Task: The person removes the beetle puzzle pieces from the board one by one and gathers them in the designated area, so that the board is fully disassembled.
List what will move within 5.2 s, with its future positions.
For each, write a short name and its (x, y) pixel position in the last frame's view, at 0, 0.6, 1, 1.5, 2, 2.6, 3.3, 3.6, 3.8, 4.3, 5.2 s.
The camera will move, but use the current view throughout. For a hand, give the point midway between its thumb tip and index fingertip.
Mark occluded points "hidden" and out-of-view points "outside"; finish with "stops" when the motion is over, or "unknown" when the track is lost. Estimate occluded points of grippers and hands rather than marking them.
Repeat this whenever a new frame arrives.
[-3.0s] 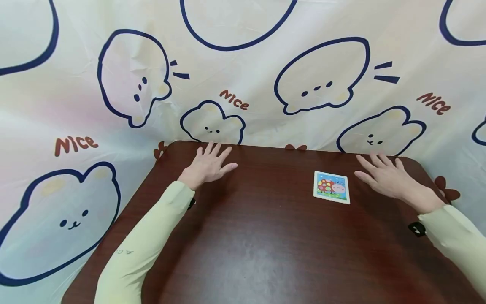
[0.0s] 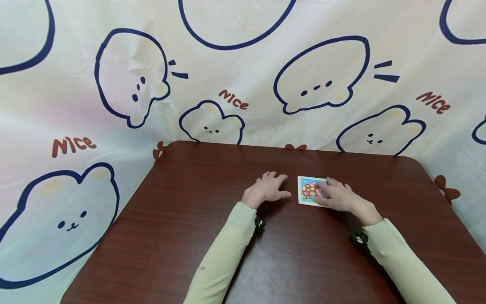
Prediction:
beetle puzzle board with white frame: hidden (302, 194) (296, 197) (289, 202) stops
left hand: (283, 185) (282, 191) (276, 197) (270, 201) (269, 201) unknown

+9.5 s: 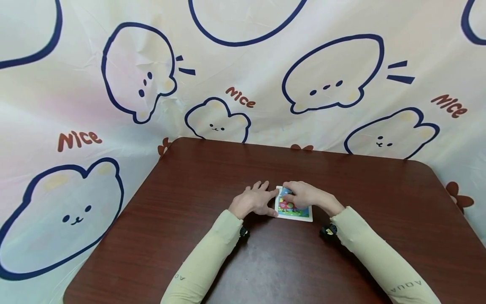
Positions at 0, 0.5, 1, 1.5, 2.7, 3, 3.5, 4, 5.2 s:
blue and red corner puzzle piece: (286, 192) (303, 183) (315, 187) (322, 192) (331, 199) (332, 200) (332, 200) (332, 200) hidden
right hand: (279, 196) (295, 187) (307, 187) (317, 191) (327, 194) (324, 191) (307, 190) (297, 187) (289, 196)

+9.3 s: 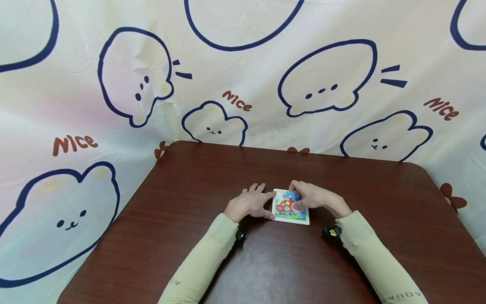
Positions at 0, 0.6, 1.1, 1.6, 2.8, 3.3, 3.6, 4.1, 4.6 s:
blue and pink edge puzzle piece: (291, 196) (291, 197) (291, 197) (291, 196) (301, 196) (319, 198) (328, 199) (339, 200) (343, 202)
right hand: (286, 200) (285, 202) (285, 202) (284, 200) (301, 195) (316, 197) (325, 198) (335, 199) (338, 201)

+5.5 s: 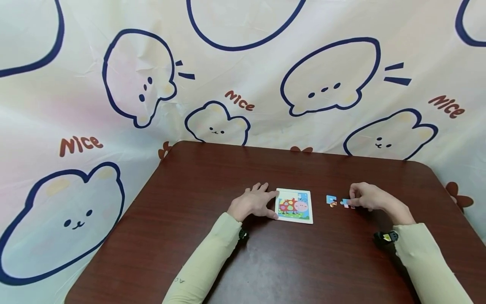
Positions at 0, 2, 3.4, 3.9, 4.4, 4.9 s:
right hand: (344, 203) (302, 194) (299, 200) stops

